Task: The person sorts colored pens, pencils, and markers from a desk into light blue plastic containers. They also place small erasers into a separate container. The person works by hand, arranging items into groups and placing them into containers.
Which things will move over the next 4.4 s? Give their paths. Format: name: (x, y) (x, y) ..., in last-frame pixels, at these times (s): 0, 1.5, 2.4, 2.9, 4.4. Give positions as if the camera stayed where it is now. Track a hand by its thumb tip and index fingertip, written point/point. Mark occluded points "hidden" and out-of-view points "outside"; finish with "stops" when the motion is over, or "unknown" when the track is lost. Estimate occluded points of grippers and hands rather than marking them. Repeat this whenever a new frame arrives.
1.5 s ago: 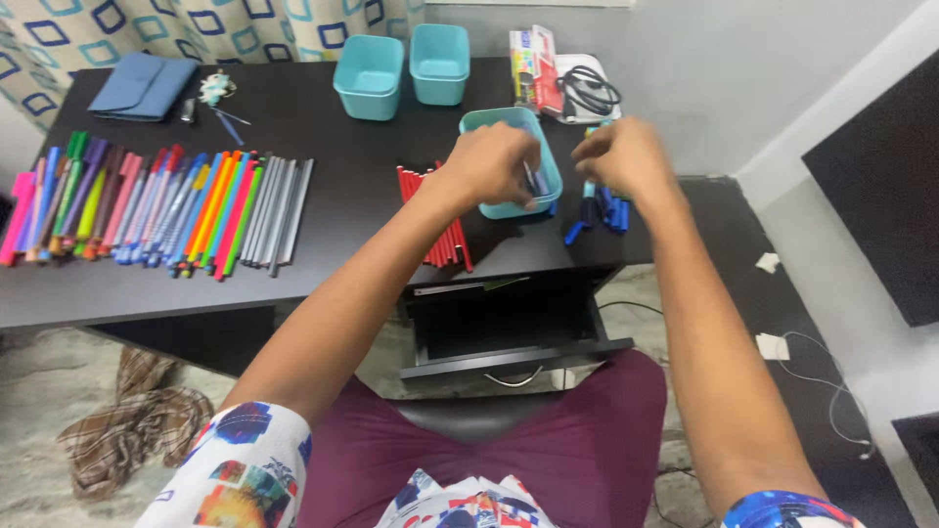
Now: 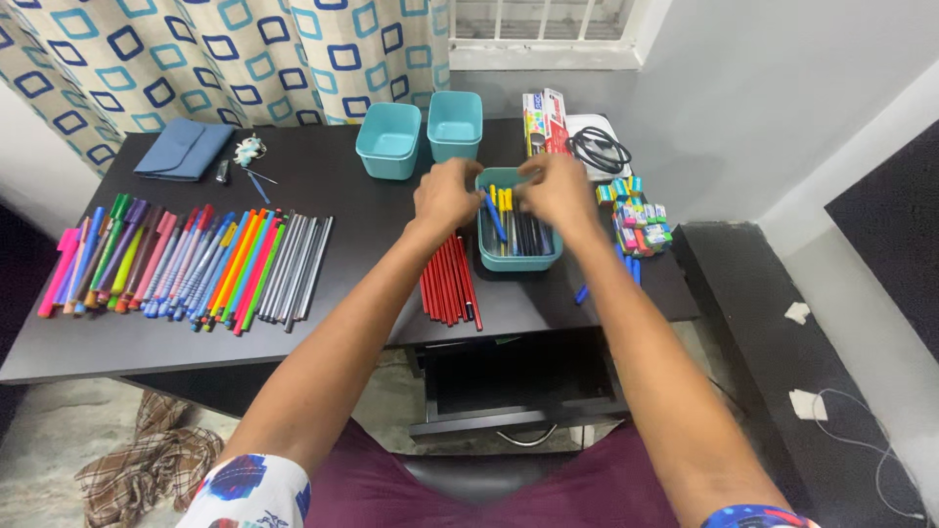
left hand: (482, 192)/(478, 167) (486, 199)/(477, 195) (488, 218)/(477, 203) (509, 194)/(499, 188) (562, 196)/(569, 156)
right hand: (520, 192)/(521, 173) (569, 212)/(570, 190) (492, 195)/(498, 177) (507, 172)/(511, 169) (623, 243)/(628, 233)

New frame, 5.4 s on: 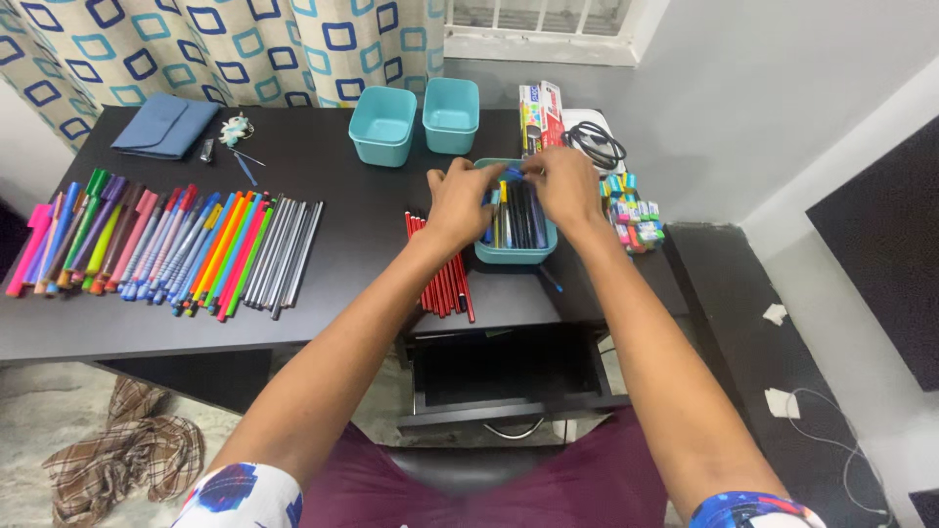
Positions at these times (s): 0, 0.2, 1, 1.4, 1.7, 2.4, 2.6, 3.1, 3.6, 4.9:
dark pen with blue cap: (549, 277) (549, 277) hidden hidden hidden hidden (504, 355) (557, 316) (531, 204) hidden
left hand: (495, 212)/(505, 166) (495, 221)/(507, 166) (494, 162)/(510, 127) (529, 186)/(542, 171) (528, 388)/(543, 388) (463, 357)/(463, 343) (481, 367)/(481, 362) (546, 319)/(550, 312) (488, 219)/(482, 191) (626, 269)/(610, 242)
right hand: (529, 176)/(526, 164) (524, 171)/(517, 165) (514, 218)/(520, 209) (517, 364)/(509, 356) (514, 376)/(497, 370) (498, 357)/(500, 353) (512, 359)/(516, 351) (560, 301)/(558, 297) (531, 198)/(540, 192) (635, 262)/(640, 250)

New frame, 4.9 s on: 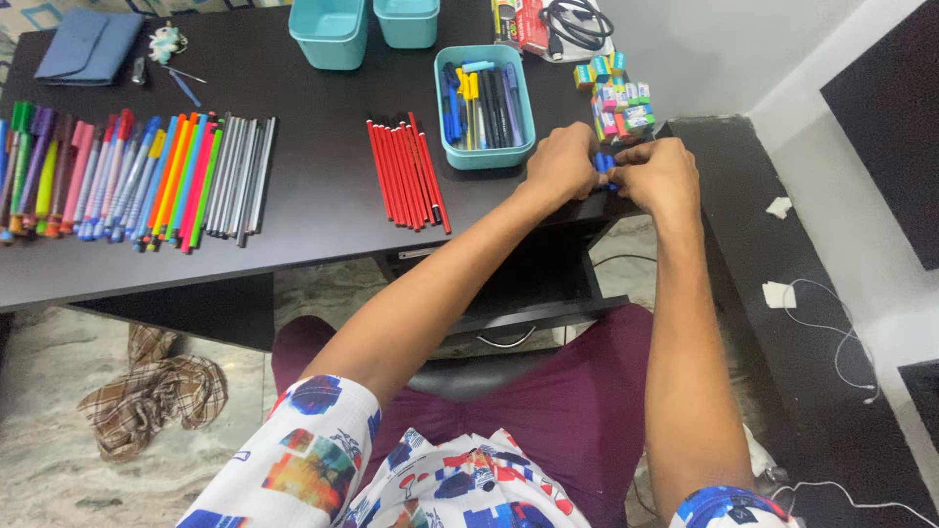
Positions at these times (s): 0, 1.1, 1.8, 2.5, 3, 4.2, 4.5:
large light blue pen container: (484, 106) (484, 106) (483, 128) (501, 144) (462, 128) (447, 96) (442, 90)
small light blue container: (406, 21) (406, 21) (406, 21) (406, 21) (406, 21) (398, 5) (376, 12)
stack of light blue containers: (329, 31) (329, 31) (329, 31) (330, 23) (256, 10) (318, 26) (299, 24)
pair of blue pens: (605, 167) (479, 126) hidden hidden hidden hidden hidden
left hand: (604, 183)/(587, 153) (479, 131)/(475, 105) (455, 134)/(430, 99) (335, 63)/(308, 12) (374, 73)/(366, 52) (369, 52)/(377, 22) (341, 42)/(344, 37)
right hand: (613, 174)/(620, 160) (488, 126)/(495, 103) (526, 136)/(529, 116) (475, 51)/(475, 43) (476, 100)/(491, 71) (490, 73)/(488, 60) (488, 65)/(488, 58)

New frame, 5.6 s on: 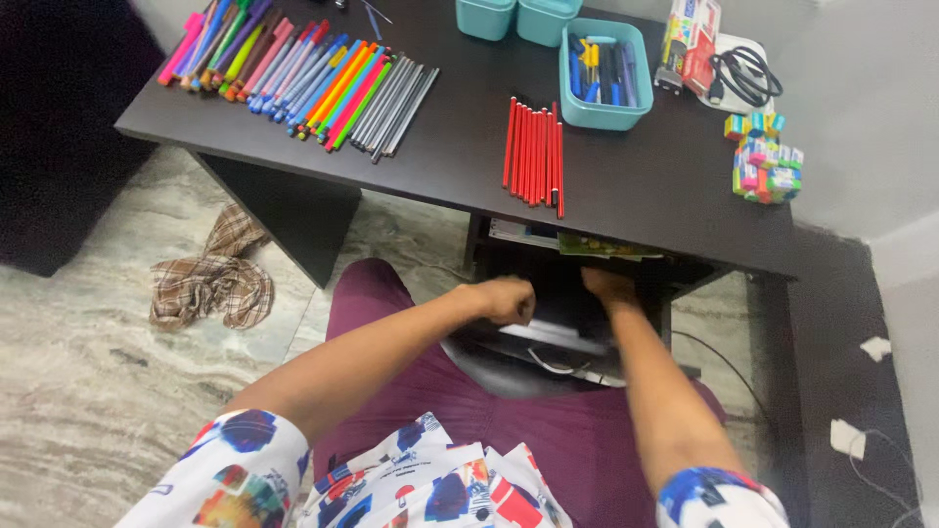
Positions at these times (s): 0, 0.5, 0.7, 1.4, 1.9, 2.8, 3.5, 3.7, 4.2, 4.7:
large light blue pen container: (605, 73) (605, 73) (605, 73) (605, 73) (605, 73) (596, 78) (625, 47) (628, 40) stops
small light blue container: (546, 18) (546, 18) (546, 18) (546, 18) (546, 18) (546, 18) (560, 20) (554, 25) (659, 92) (645, 178)
green booklet: (602, 246) (602, 246) (594, 244) (590, 263) (604, 272) stops
left hand: (518, 323)/(522, 320) (533, 283)/(527, 276) (557, 223)/(557, 203) (561, 301)/(569, 263) (623, 166)/(642, 141) (514, 110)/(512, 73) (542, 36)/(542, 25) (543, 28)/(543, 21) (629, 151)/(642, 132) (583, 194)/(583, 144)
right hand: (582, 254)/(587, 231) (539, 289)/(532, 277) (597, 227)/(611, 211) (581, 298)/(589, 268) (634, 185)/(630, 165) (608, 119)/(608, 112) (629, 79)/(621, 81) (627, 66)/(625, 69) (672, 88)/(718, 34) (677, 154)/(679, 154)

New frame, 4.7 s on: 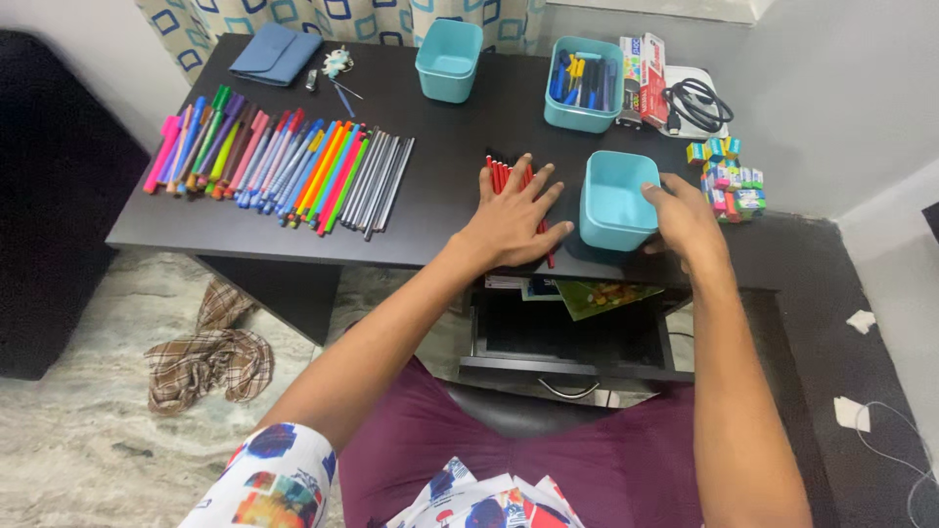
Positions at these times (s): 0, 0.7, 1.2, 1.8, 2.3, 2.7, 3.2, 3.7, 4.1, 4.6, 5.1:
small light blue container: (619, 201) (589, 189) (584, 183) (587, 189) (606, 200) (629, 212) (626, 211) (622, 208) (617, 204) stops
bunch of red pencils: (516, 202) (477, 191) (475, 182) stops
green eraser in white sleeve: hidden hidden (744, 191) (740, 196) (762, 189) (653, 178) (607, 182) (604, 182) stops
blue eraser in white sleeve: hidden hidden hidden hidden hidden hidden (744, 178) (744, 178) (744, 178) (746, 184) (726, 159)
left hand: (566, 231)/(558, 183) (530, 211)/(524, 150) (623, 242)/(547, 120) (626, 233)/(547, 121) (615, 245)/(562, 125) (626, 253)/(585, 124) (623, 250)/(589, 125) (621, 252)/(589, 129) (615, 250)/(587, 125) stops
right hand: (645, 183)/(646, 179) (627, 160)/(628, 173) (781, 178)/(781, 186) (723, 199)/(769, 185) (745, 193)/(796, 172) (648, 184)/(651, 169) (610, 187)/(610, 178) (609, 191)/(606, 182) (611, 180)/(616, 159) (727, 179)/(768, 168) (720, 155)/(746, 130)

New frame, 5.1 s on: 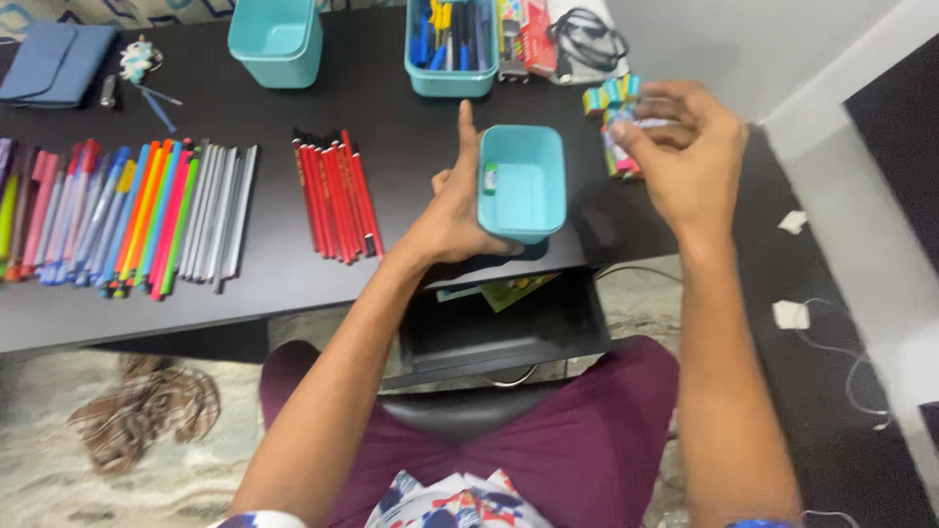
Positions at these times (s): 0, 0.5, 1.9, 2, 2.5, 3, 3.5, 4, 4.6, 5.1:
blue eraser in white sleeve: (625, 131) (517, 179) (506, 179) (505, 182) (504, 183) (503, 183) (500, 182) (494, 181) (502, 176) (515, 174)
green eraser in white sleeve: (660, 122) (660, 122) (660, 122) (659, 122) (658, 123) (617, 111) (514, 182) (506, 182) (515, 176) (528, 174)
left hand: (516, 255)/(460, 108) (523, 265)/(469, 113) (518, 258)/(497, 128) (517, 259)/(494, 128) (512, 261)/(495, 130) (512, 264)/(493, 132) (507, 263)/(489, 133) (506, 262)/(487, 130) (508, 257)/(493, 127) (514, 255)/(505, 123)
right hand: (616, 129)/(643, 90) (514, 192)/(511, 169) (527, 160)/(533, 142) (587, 130)/(597, 120) (664, 149)/(654, 94) (611, 135)/(618, 84) (521, 187)/(505, 161) (514, 180)/(500, 165) (659, 109)/(658, 90) (623, 148)/(630, 94)

